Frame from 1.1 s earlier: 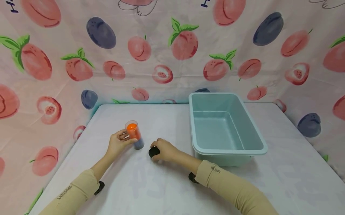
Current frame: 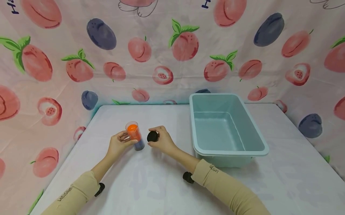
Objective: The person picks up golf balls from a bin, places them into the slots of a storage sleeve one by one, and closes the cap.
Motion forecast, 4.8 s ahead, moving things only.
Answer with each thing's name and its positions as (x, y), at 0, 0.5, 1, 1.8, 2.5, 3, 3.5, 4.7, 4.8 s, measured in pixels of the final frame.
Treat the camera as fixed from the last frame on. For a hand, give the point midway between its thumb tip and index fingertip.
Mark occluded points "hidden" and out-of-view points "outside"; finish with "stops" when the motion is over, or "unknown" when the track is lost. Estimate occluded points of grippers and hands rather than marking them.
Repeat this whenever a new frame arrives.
black round cap: (153, 137) (149, 133) (146, 128) (139, 122) (134, 124) (130, 122) stops
right hand: (150, 137) (147, 133) (144, 127) (136, 124) (131, 125) (129, 124) (127, 125) (131, 126) (130, 127)

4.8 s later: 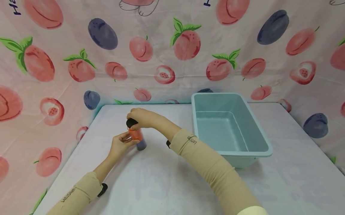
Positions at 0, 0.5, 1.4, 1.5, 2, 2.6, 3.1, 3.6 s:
left hand: (137, 136) (136, 136) (137, 136) (137, 136) (134, 132) (129, 136) stops
right hand: (132, 127) (133, 128) (135, 128) (135, 128) (141, 125) (147, 132) stops

